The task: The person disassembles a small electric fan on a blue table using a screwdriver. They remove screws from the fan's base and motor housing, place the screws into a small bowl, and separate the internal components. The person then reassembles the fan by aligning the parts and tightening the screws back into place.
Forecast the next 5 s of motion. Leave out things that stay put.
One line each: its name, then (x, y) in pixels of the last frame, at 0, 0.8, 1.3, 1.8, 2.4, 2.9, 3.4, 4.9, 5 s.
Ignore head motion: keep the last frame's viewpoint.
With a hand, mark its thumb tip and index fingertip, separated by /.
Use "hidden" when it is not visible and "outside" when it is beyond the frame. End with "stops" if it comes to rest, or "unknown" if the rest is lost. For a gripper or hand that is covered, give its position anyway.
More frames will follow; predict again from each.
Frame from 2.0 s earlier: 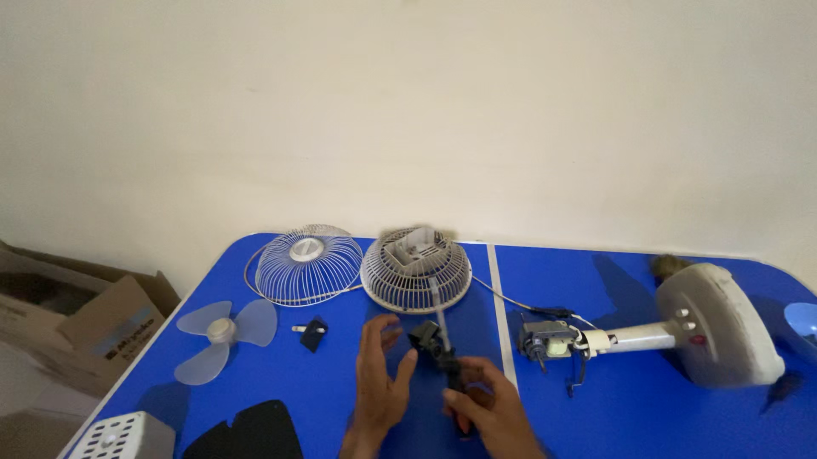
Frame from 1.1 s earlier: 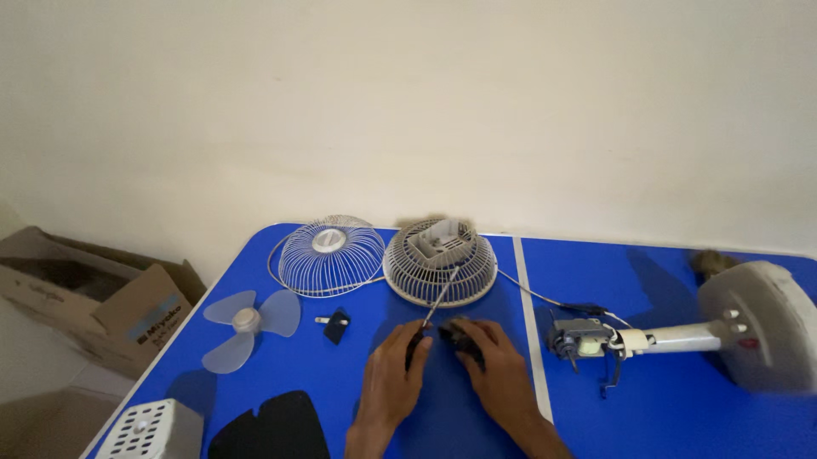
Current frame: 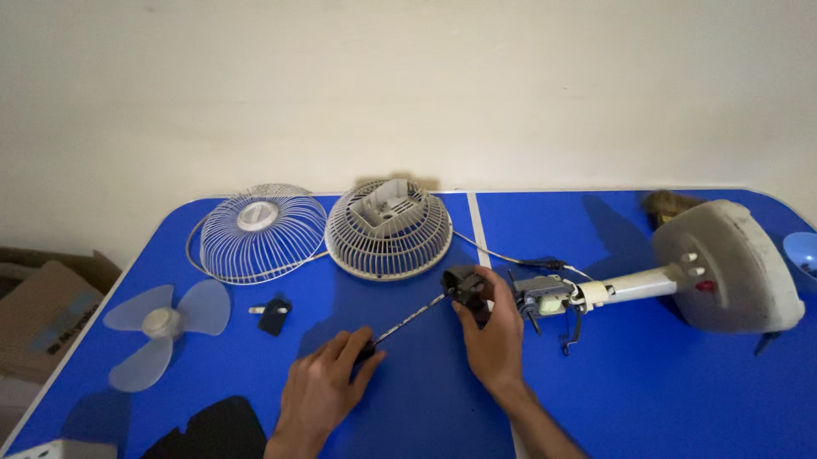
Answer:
left hand: (378, 353)/(363, 333) (376, 355)/(360, 334) (375, 357)/(362, 334) (358, 347)/(355, 330) (367, 351)/(359, 331) (365, 349)/(360, 329) (369, 349)/(359, 324) (370, 353)/(346, 321) (366, 362)/(338, 320)

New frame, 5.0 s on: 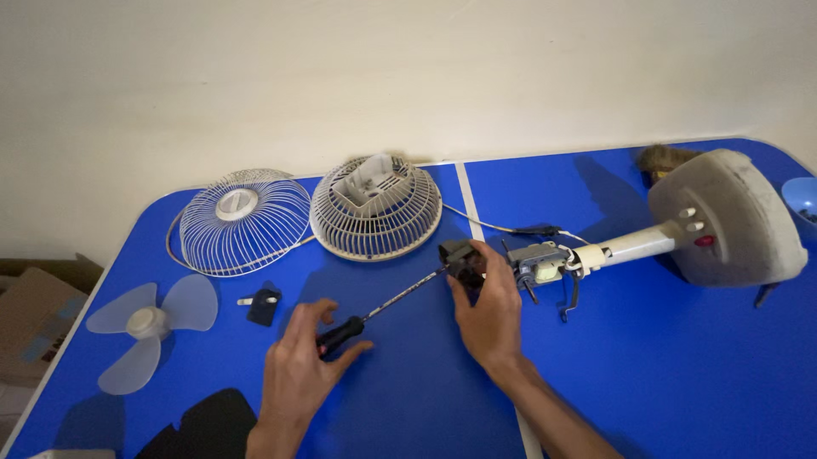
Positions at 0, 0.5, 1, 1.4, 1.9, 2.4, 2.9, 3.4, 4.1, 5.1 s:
black-handled screwdriver: (365, 319) (361, 320) (361, 314) (363, 316) (359, 316) (361, 313) (357, 324) (351, 326) (348, 334) (340, 332)
black plastic fan gearbox: (462, 263) (460, 263) (462, 263) (462, 263) (460, 265) (459, 265) (459, 267) (458, 267) (444, 264) (447, 259)
small dark screw: hidden hidden hidden hidden hidden hidden (434, 283) (432, 288) (427, 302) hidden
left hand: (362, 346)/(330, 306) (372, 345)/(338, 309) (349, 326)/(337, 321) (351, 334)/(327, 326) (364, 342)/(327, 307) (348, 330)/(336, 319) (346, 332)/(330, 338) (339, 335)/(317, 348) (336, 339)/(314, 344) (329, 337)/(307, 345)
right hand: (454, 278)/(477, 242) (452, 279)/(475, 240) (451, 277)/(477, 240) (455, 277)/(479, 240) (451, 280)/(475, 241) (452, 279)/(474, 242) (451, 282)/(473, 244) (452, 282)/(473, 243) (454, 286)/(447, 281) (426, 309)/(421, 292)

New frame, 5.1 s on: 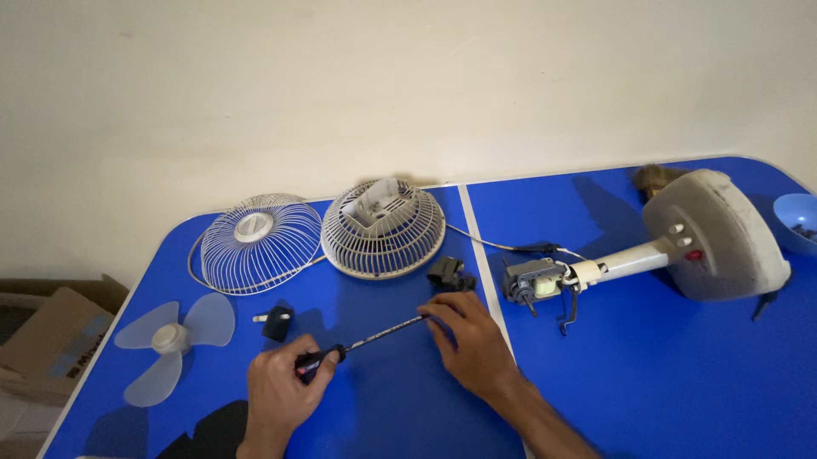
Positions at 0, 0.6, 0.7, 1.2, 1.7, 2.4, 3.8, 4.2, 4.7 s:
black-handled screwdriver: (347, 348) (338, 341) (348, 343) (365, 341) (363, 343) (369, 345) (357, 336) stops
black plastic fan gearbox: (449, 275) (449, 275) (449, 275) (450, 290) (468, 283) (468, 291) (446, 304) (457, 302) (465, 297)
left hand: (336, 353)/(316, 361) (326, 349)/(305, 359) (335, 352)/(314, 364) (350, 352)/(331, 359) (353, 350)/(332, 361) (358, 355)/(335, 356) (346, 346)/(327, 347) (347, 351)/(327, 358) (349, 350)/(326, 355)
right hand: (429, 325)/(424, 308) (422, 341)/(423, 332) (448, 310)/(447, 289) (448, 303)/(447, 270) (459, 292)/(482, 277) (459, 296)/(472, 272) (431, 323)/(433, 286) (448, 296)/(458, 278) (460, 291)/(472, 273)

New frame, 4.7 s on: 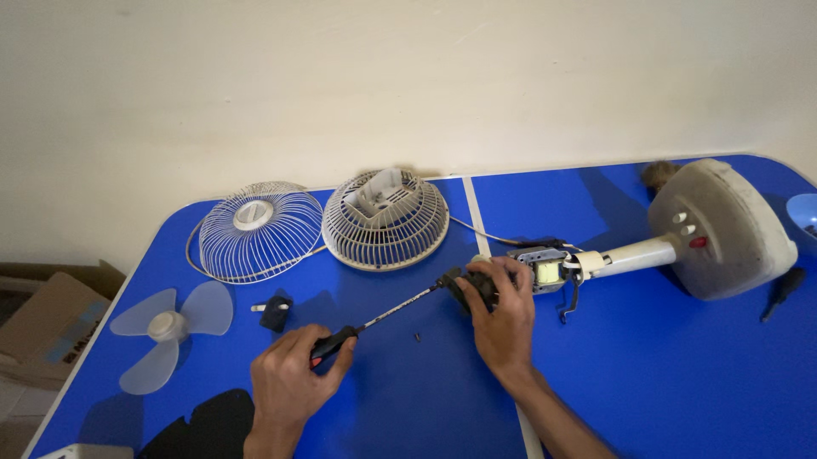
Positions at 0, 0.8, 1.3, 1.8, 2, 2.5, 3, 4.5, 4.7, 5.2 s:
left hand: (349, 339)/(326, 344) (352, 341)/(328, 341) (353, 341)/(328, 343) (364, 345)/(343, 334) (363, 346)/(342, 336) (353, 348)/(341, 339) (361, 354)/(347, 349) (351, 342)/(337, 339) stops

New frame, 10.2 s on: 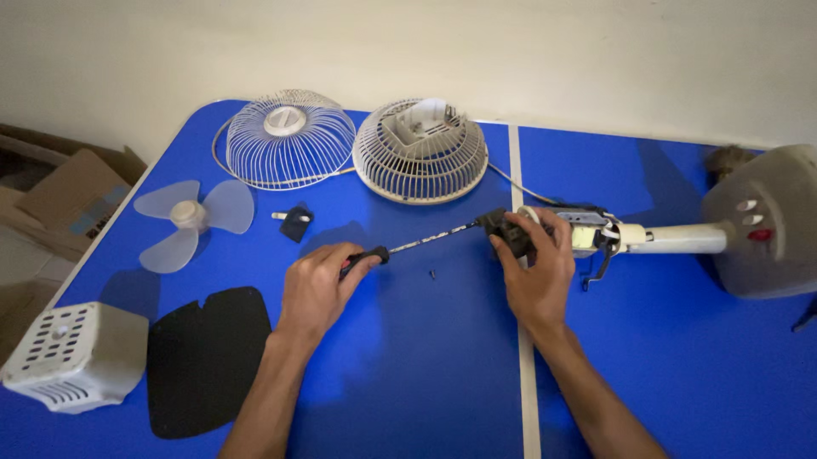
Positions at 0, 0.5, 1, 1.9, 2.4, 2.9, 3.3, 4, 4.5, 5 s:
left hand: (375, 261)/(359, 254) (375, 264)/(360, 250) (382, 274)/(364, 247) (380, 266)/(363, 245) (391, 280)/(369, 248) (377, 264)/(365, 255) (380, 269)/(362, 250) (384, 275)/(361, 236) (380, 265)/(362, 258) (376, 263)/(366, 257)

